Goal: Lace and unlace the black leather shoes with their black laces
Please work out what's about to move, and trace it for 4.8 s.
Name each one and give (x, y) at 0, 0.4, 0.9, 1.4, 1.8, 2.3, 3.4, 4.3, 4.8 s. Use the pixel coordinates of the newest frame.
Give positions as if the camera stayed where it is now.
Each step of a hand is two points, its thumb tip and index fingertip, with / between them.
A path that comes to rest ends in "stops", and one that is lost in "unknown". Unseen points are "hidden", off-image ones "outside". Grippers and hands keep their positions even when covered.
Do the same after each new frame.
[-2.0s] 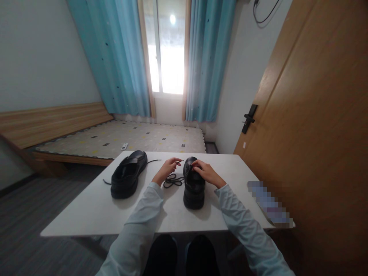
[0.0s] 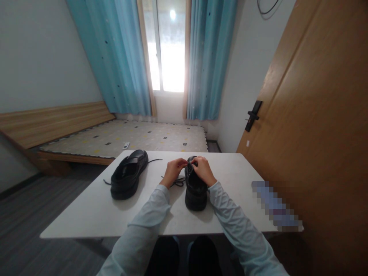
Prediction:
left hand: (188, 165)/(188, 164) (187, 164)/(189, 164) (188, 162)/(190, 160) (192, 162)/(194, 161) (193, 162)/(192, 163) (194, 160)/(195, 160) (203, 165)/(203, 165) (188, 162)/(190, 160) (176, 166)/(172, 167)
right hand: (192, 164)/(190, 164) (192, 164)/(191, 165) (193, 163)/(191, 165) (197, 158)/(197, 159) (196, 157)/(197, 159) (205, 164)/(204, 163) (209, 165)/(206, 164) (206, 166)/(207, 167) (207, 167)/(210, 167)

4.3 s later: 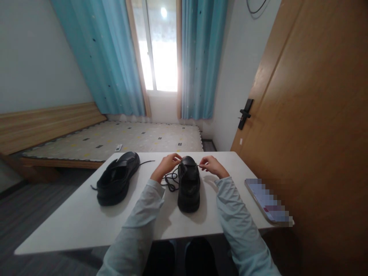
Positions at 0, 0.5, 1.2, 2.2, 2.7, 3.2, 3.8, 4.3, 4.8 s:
black shoelace: (171, 181) (171, 180) (172, 172) (197, 166) (186, 160) (186, 160) (187, 156) (185, 154) (186, 151)
left hand: (179, 162)/(182, 161) (168, 167)/(164, 169) (175, 155)/(173, 156) (180, 156)/(179, 154) (188, 160)/(186, 161) (188, 161)/(185, 163) (175, 152)/(174, 154) (168, 149)/(167, 151) (169, 150)/(168, 152)
right hand: (199, 166)/(200, 167) (200, 167)/(202, 167) (208, 156)/(211, 157) (209, 146)/(209, 142) (188, 156)/(190, 155) (186, 157)/(189, 156) (198, 159)/(196, 156) (196, 159)/(200, 161) (202, 150)/(204, 153)

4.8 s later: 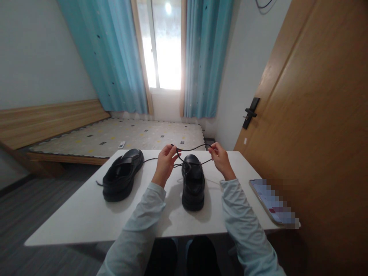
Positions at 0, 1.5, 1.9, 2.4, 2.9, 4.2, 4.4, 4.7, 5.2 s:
black shoelace: (193, 149) (198, 127) (198, 126) (199, 126) (201, 122) (176, 145) (177, 157) (180, 165) (178, 165)
left hand: (176, 147)/(175, 149) (196, 94)/(193, 97) (196, 88)/(192, 91) (193, 83)/(186, 87) (201, 79)/(197, 83) (169, 124)/(165, 124) (172, 142)/(168, 141) (181, 160)/(181, 160) (178, 158)/(181, 154)
right hand: (208, 148)/(211, 151) (190, 169)/(194, 159) (202, 158)/(201, 160) (205, 152)/(206, 153) (191, 169)/(195, 153) (198, 158)/(200, 153) (195, 159)/(196, 160) (192, 162)/(191, 165) (192, 165)/(188, 164)

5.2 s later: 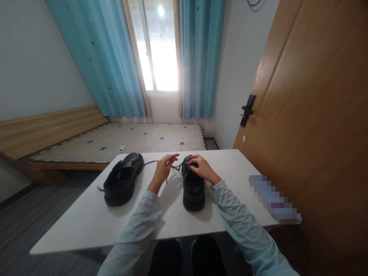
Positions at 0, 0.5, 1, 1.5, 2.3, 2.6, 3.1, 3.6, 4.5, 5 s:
black shoelace: (177, 166) (179, 169) (180, 165) (183, 165) (178, 161) (196, 154) (205, 151) (210, 154) (208, 174) (208, 173)
left hand: (176, 159)/(179, 156) (180, 167)/(180, 167) (182, 167)/(184, 167) (182, 168)/(184, 165) (174, 159)/(174, 160) (177, 158)/(179, 156) (185, 163)/(186, 160) (194, 173)/(201, 167) (193, 172)/(195, 173) (193, 172)/(196, 173)
right hand: (191, 166)/(187, 165) (189, 166)/(186, 165) (187, 167)/(185, 165) (188, 166)/(186, 167) (196, 160)/(195, 161) (204, 151)/(205, 153) (222, 140)/(223, 144) (235, 138)/(234, 143) unknown

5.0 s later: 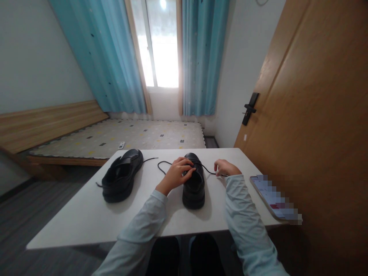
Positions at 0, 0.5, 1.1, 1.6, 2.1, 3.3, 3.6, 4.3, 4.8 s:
black shoelace: (209, 172) (205, 163) (201, 162) (200, 163) (201, 164) (201, 155) (200, 154) (193, 160) (179, 154)
left hand: (194, 170)/(197, 171) (194, 170)/(197, 172) (194, 170)/(197, 172) (194, 170)/(196, 172) (192, 170)/(197, 168) (195, 172)/(196, 168) (194, 169)/(195, 168) (181, 154)/(183, 157) (166, 148)/(169, 151)
right hand: (218, 177)/(217, 173) (206, 163)/(208, 160) (199, 164)/(202, 159) (197, 167)/(200, 165) (200, 165)/(200, 165) (199, 168)/(201, 168) (198, 173)/(198, 162) (203, 160)/(201, 160) (201, 165)/(201, 165)

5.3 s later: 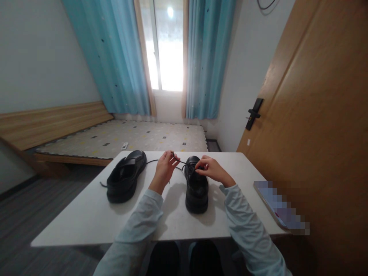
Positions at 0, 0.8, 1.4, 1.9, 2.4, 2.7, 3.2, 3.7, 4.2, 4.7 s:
black shoelace: (181, 162) (184, 169) (183, 169) (178, 169) (174, 166) (175, 167) (174, 166) (174, 166) (178, 168) (187, 162)
left hand: (172, 151)/(173, 154) (189, 170)/(189, 170) (191, 171)/(189, 168) (180, 161)/(179, 159) (170, 173)/(168, 172) (166, 173)/(170, 172) (167, 177)/(171, 174) (168, 176)/(170, 177) (176, 161)/(178, 158) (188, 162)/(190, 161)
right hand: (197, 171)/(196, 170) (193, 172)/(192, 171) (193, 171)/(192, 171) (195, 171)/(195, 171) (200, 170)/(204, 171) (204, 168)/(210, 170) (201, 178)/(205, 177) (201, 175)/(203, 172) (206, 160)/(202, 159) (194, 162)/(191, 159)

